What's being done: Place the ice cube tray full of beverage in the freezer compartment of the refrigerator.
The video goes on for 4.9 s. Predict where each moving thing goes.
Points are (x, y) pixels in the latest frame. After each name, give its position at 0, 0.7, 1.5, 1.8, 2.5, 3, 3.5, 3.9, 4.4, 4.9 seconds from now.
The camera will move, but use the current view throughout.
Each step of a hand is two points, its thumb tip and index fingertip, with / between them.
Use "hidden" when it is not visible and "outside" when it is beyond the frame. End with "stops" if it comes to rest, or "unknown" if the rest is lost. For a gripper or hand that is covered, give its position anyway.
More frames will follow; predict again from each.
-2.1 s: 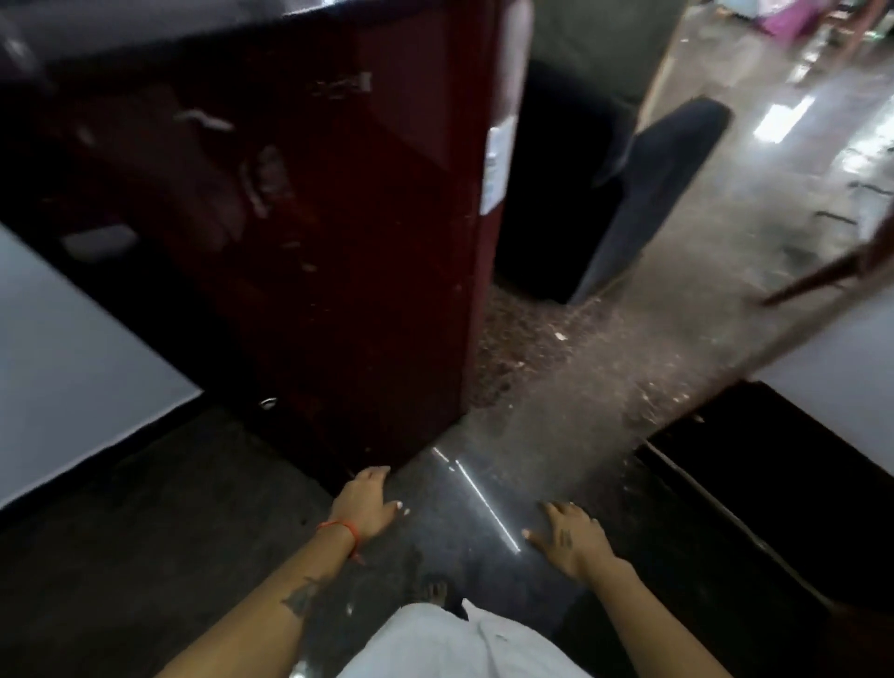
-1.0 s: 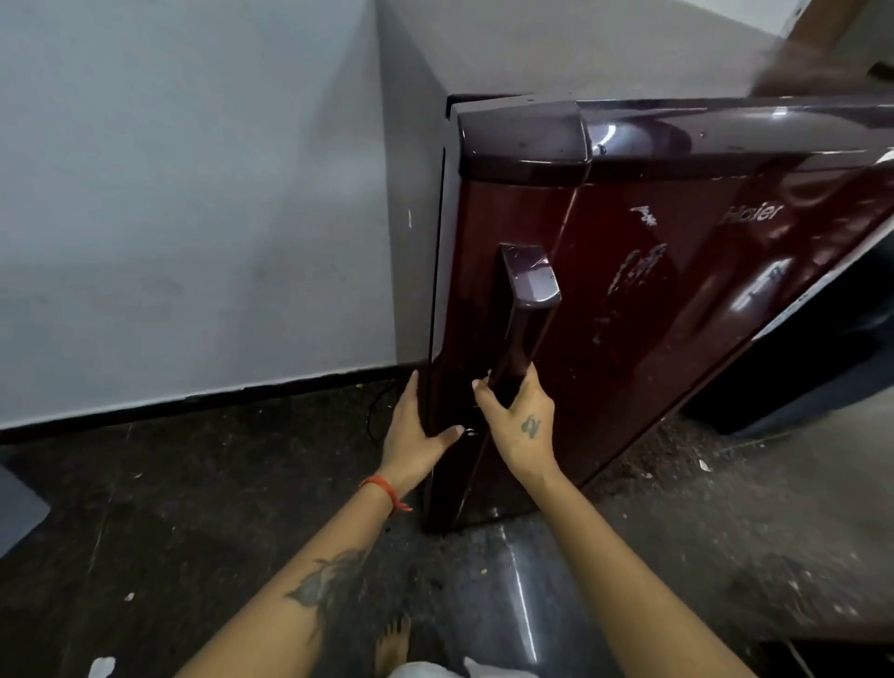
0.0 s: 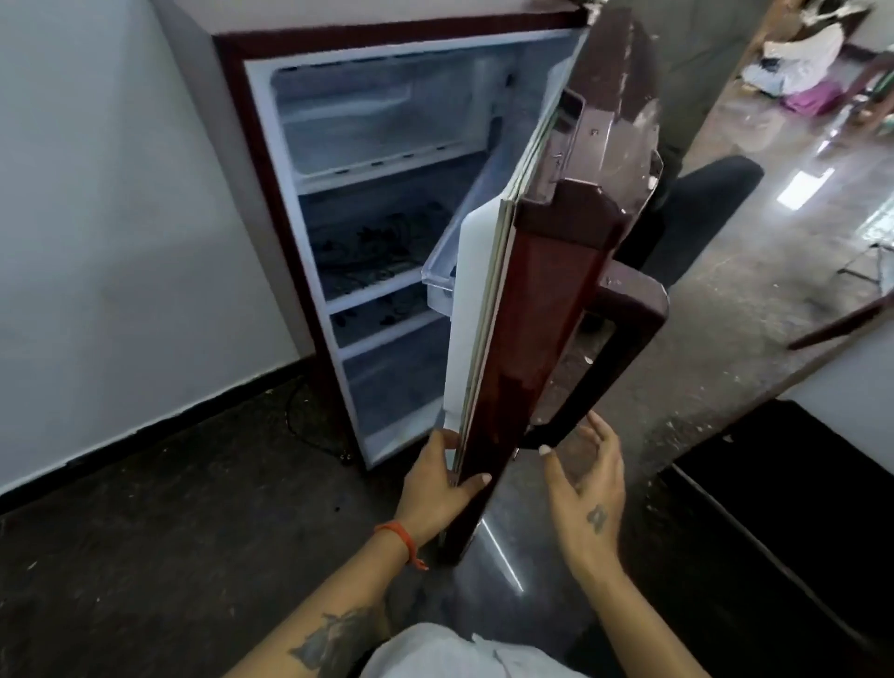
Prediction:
maroon refrigerator door: (538, 280) (683, 303) (703, 228) (700, 228) (633, 253) stops
left hand: (490, 475)/(466, 444) (638, 470)/(615, 422) (737, 339)/(742, 343) (747, 322)/(749, 323) outside outside unknown
right hand: (543, 447)/(581, 408) (759, 441)/(873, 405) (878, 309)/outside (882, 277)/outside outside unknown

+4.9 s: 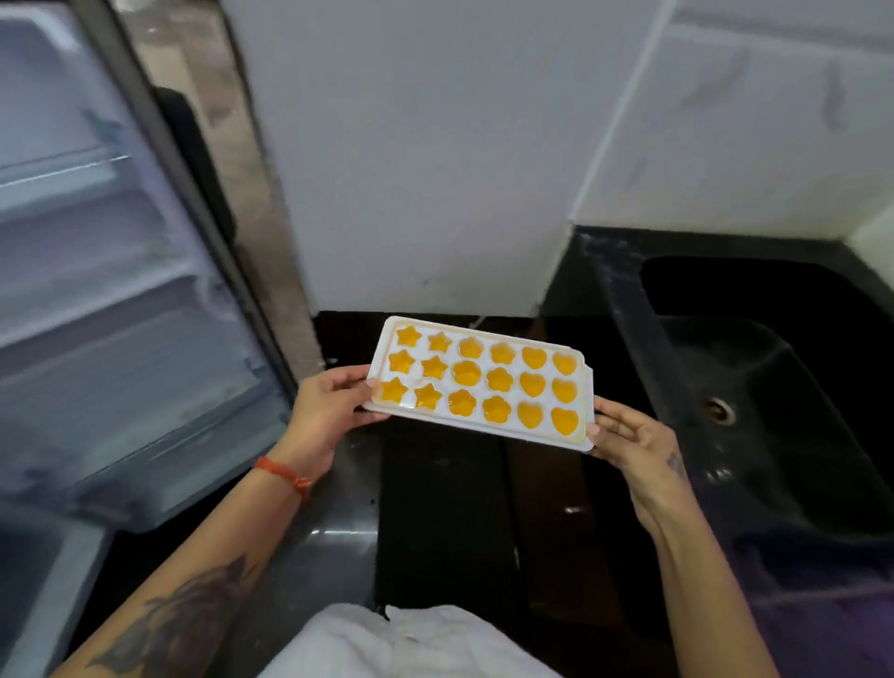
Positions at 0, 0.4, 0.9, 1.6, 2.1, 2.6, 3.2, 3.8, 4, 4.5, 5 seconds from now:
white ice cube tray with orange beverage: (482, 382) (265, 367) outside outside outside outside outside outside outside outside outside
left hand: (375, 384)/(380, 369) (145, 436)/(144, 419) outside outside outside outside unknown
right hand: (581, 426)/(586, 397) (364, 350)/(352, 325) (140, 403)/(113, 391) outside outside outside outside outside outside outside (60, 518)/(59, 488)

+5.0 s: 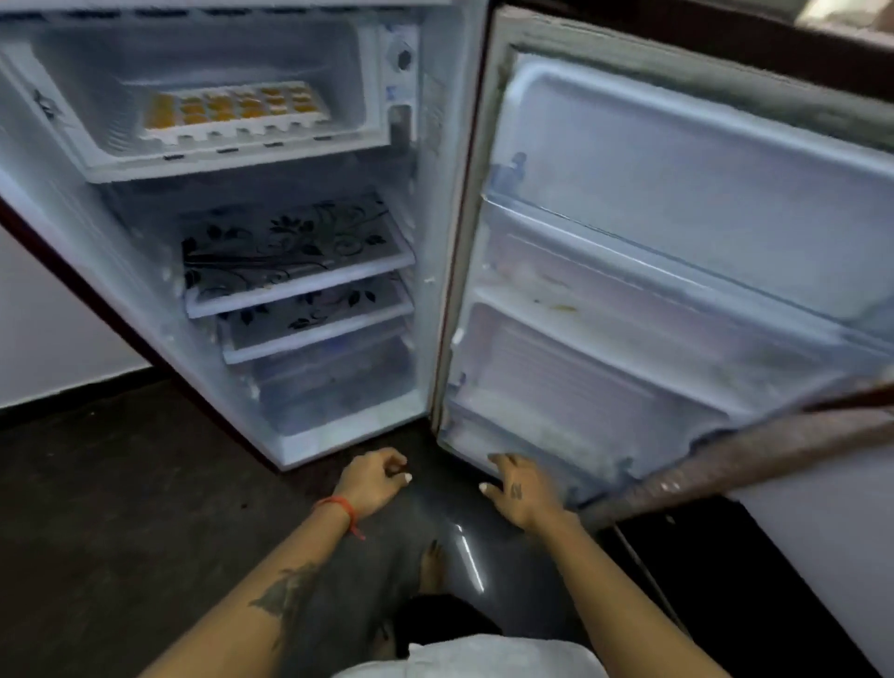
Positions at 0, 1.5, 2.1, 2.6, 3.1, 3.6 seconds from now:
maroon refrigerator door: (650, 280) (653, 336) (440, 364) (357, 271) (319, 223) (317, 232)
left hand: (409, 477)/(406, 462) (795, 539)/(728, 471) outside/(383, 628) (191, 553)/(87, 506) (96, 394)/(27, 344) (102, 368)/(54, 309)
right hand: (483, 479)/(493, 450) outside (559, 634)/(632, 586) (204, 545)/(234, 486) (95, 390)/(108, 352) (84, 344)/(109, 313)

